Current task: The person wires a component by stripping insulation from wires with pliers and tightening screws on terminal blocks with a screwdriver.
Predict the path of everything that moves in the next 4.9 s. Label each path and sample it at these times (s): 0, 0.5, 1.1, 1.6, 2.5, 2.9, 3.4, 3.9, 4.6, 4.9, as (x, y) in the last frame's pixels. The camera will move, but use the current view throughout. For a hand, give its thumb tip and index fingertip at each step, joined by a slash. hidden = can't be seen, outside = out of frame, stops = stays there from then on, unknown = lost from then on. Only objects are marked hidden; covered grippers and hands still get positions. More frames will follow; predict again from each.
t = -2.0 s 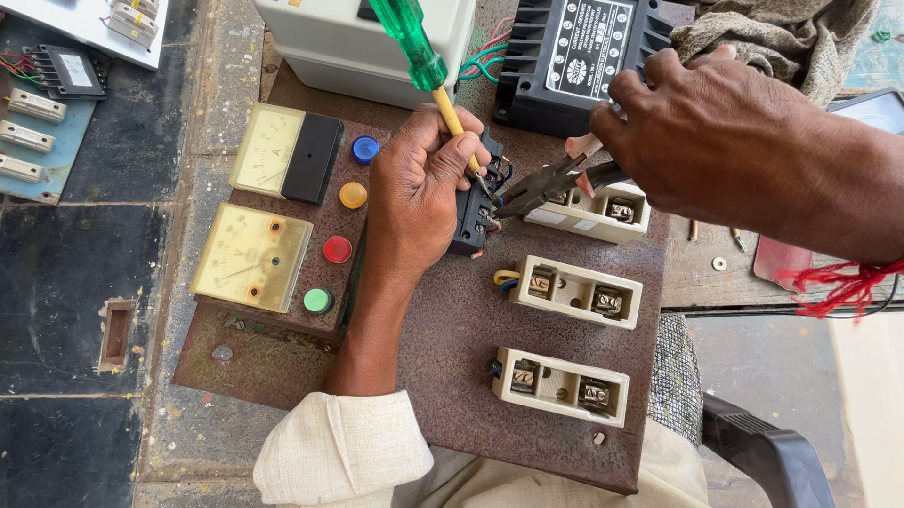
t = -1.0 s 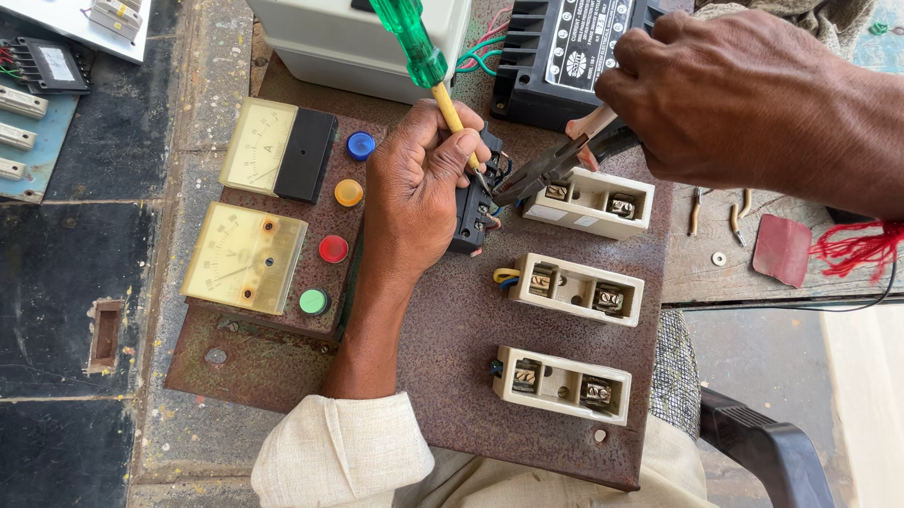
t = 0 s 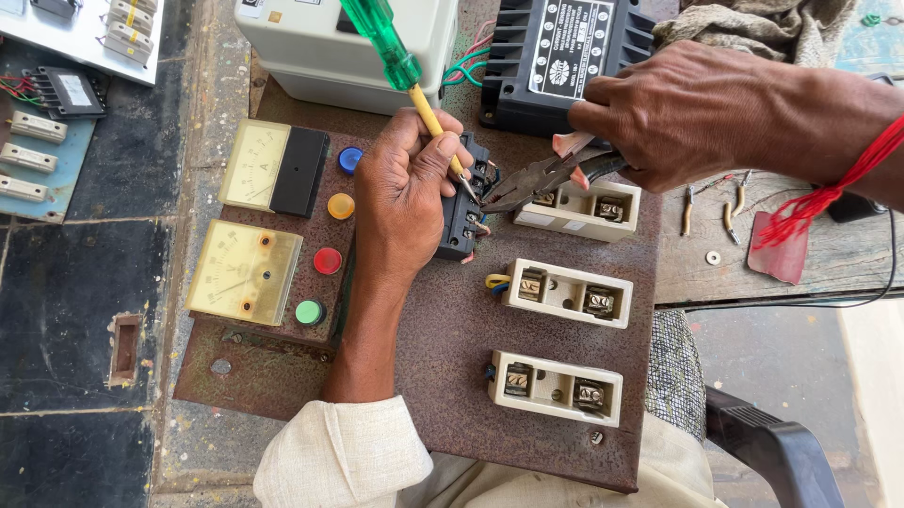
green-handled screwdriver: (403, 71) (386, 60) (397, 65) (386, 77) (433, 92) (441, 102) (569, 120) (515, 190) (546, 221) (627, 167)
pink-handled pliers: (554, 169) (563, 192) (606, 170) (728, 209) hidden hidden hidden (699, 255) stops
left hand: (450, 132)/(460, 131) (442, 123)/(449, 122) (448, 130)/(452, 134) (442, 141)/(446, 140) (438, 159)/(442, 133) (447, 180)/(440, 149) (382, 205)/(379, 168) (395, 223)/(377, 176) (418, 238)/(420, 163) (438, 213)/(443, 163)
right hand: (606, 174)/(592, 118) (623, 166)/(587, 134) (675, 182)/(638, 118) (725, 259)/(765, 216) (503, 124)/(509, 12) (429, 86)/outside (612, 28)/outside (486, 224)/(489, 166) (504, 256)/(514, 190) (597, 60)/(597, 108)

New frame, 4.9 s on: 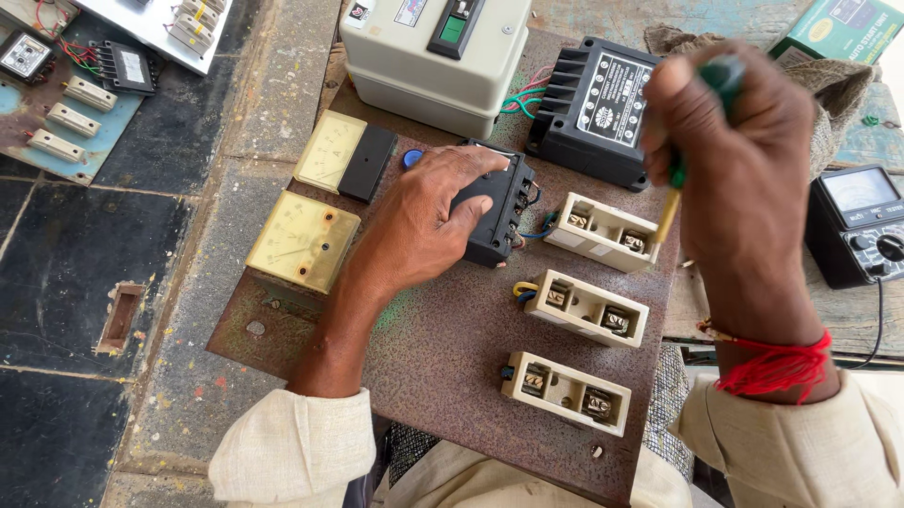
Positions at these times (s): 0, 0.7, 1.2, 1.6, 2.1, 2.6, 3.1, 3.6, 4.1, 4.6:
green-handled screwdriver: (679, 169) (550, 161) (530, 172) (554, 140) (537, 159) (531, 167) (533, 179) (528, 155) (526, 176) (532, 167)
left hand: (488, 202)/(501, 159) (524, 222)/(524, 210) (525, 226)/(525, 212) (525, 229)/(521, 216) (522, 205)/(538, 184) (529, 207)/(536, 198) (530, 214)/(530, 218) (528, 227)/(538, 193) (533, 222)/(534, 215) (539, 212)/(529, 208)
right hand: (672, 78)/(660, 119) (635, 54)/(568, 111) (561, 68)/(523, 123) (594, 8)/(563, 137) outside/(522, 141) (601, 25)/(530, 110) (568, 39)/(523, 166) (563, 20)/(537, 164) (573, 42)/(507, 165) (608, 71)/(525, 149)

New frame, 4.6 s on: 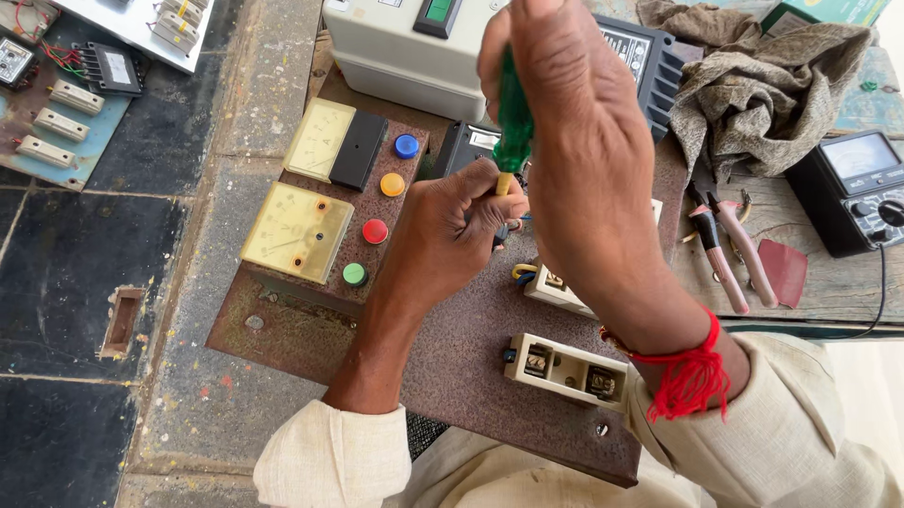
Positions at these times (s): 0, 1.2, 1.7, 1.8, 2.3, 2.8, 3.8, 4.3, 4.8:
green-handled screwdriver: (510, 152) (496, 161) (503, 151) (503, 155) (501, 152) (572, 118) (494, 37) (474, 44) (474, 36)
left hand: (523, 198)/(514, 195) (513, 195)/(493, 201) (506, 206)/(493, 196) (506, 209)/(491, 201) (508, 213)/(509, 186) (480, 244)/(487, 192) (468, 109)/(477, 92) (469, 100)/(472, 99) (477, 108)/(470, 105)
right hand: (565, 45)/(498, 133) (464, 194)/(476, 136) (483, 200)/(505, 179) (478, 201)/(491, 179) (486, 195)/(483, 171) (534, 169)/(526, 151) (467, 80)/(477, 71) (449, 86)/(479, 78) (449, 82)/(449, 35)

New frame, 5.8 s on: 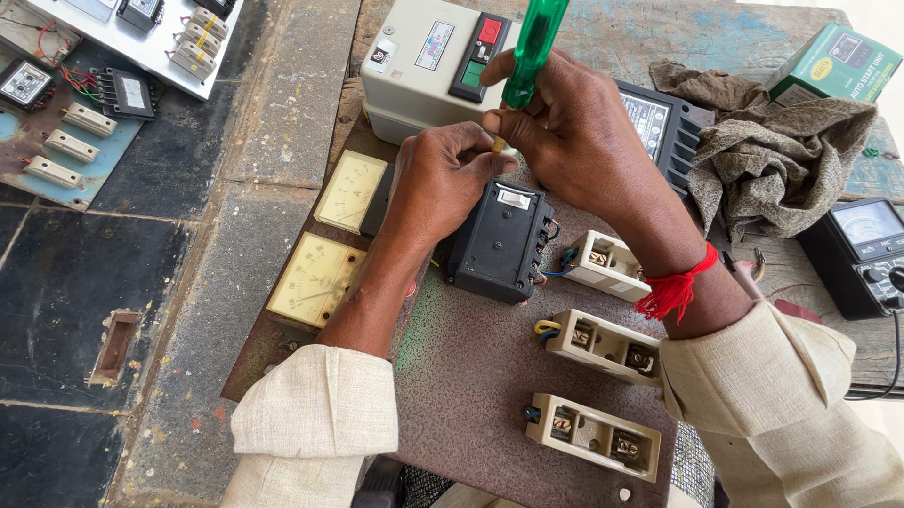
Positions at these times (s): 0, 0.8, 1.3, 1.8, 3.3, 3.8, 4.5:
green-handled screwdriver: (518, 92) (526, 88) (531, 91) (518, 95) (515, 101) (508, 113) (509, 94)
left hand: (518, 161)/(500, 157) (509, 156)/(508, 144) (509, 158)/(503, 156) (506, 168)/(498, 165) (506, 170)/(500, 160) (506, 161)/(512, 140) (507, 165)/(511, 137)
right hand: (489, 118)/(494, 77) (490, 121)/(508, 84) outside/(536, 11) outside/(528, 63) outside/(504, 69) outside/(507, 71) outside/(494, 83)

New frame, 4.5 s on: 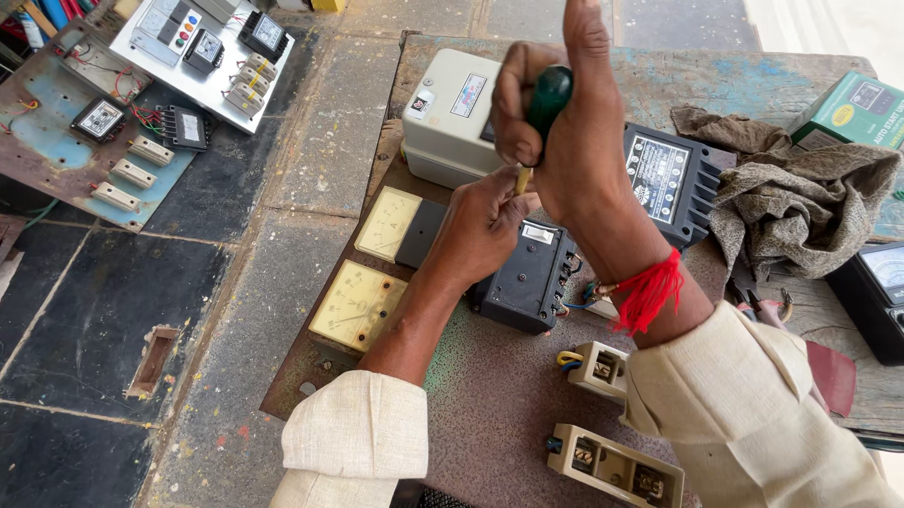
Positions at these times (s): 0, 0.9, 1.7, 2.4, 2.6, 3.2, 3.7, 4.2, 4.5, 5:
green-handled screwdriver: (535, 134) (520, 129) (534, 128) (589, 109) (669, 108) (605, 271) (680, 224) (666, 250) (659, 249) (623, 235)
left hand: (532, 196)/(535, 171) (538, 199)/(527, 186) (532, 191)/(534, 178) (515, 204)/(525, 180) (499, 214)/(516, 201) (509, 201)/(505, 200) (517, 370)/(515, 356) (522, 351)/(523, 319) (542, 336)/(537, 294) (540, 327)/(533, 293)
right hand: (597, 13)/(523, 126) (517, 168)/(521, 155) (518, 164)/(518, 133) (560, 143)/(553, 117) (636, 138)/(629, 120) (576, 290)/(601, 281) (719, 204)/(677, 212) (711, 222)/(655, 269) (698, 221)/(656, 287) (608, 231)/(593, 272)

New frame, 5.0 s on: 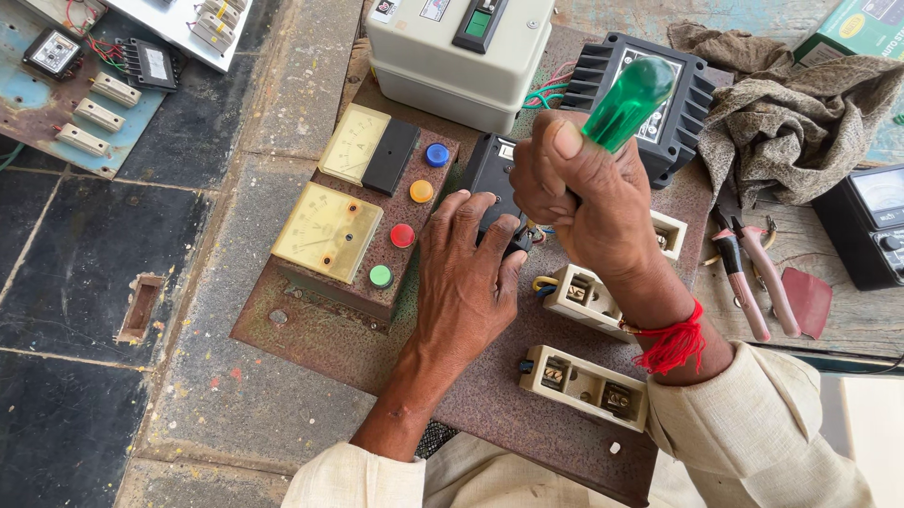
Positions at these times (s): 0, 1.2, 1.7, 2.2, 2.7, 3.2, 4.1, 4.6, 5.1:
green-handled screwdriver: (593, 141) (602, 122) (598, 143) (602, 142) (622, 140) (628, 123) (526, 138) (553, 89) (586, 76)
black plastic relay cover: (494, 186) (494, 186) (494, 186) (508, 186) (510, 178) (498, 171) (486, 150) (509, 124) (539, 107)
left hand: (519, 259)/(510, 223) (529, 260)/(500, 196) (533, 257)/(470, 151) (501, 224)/(452, 148) (502, 198)/(462, 140) (464, 160)/(464, 138) (460, 105)/(482, 116) (512, 130)/(476, 93) (571, 103)/(518, 68)
right hand: (574, 134)/(564, 189) (565, 166)/(555, 162) (574, 186)/(564, 183) (578, 182)/(567, 185) (587, 180)/(579, 181) (613, 165)/(593, 157) (511, 193)/(528, 136) (540, 131)/(547, 127) (589, 88)/(566, 108)

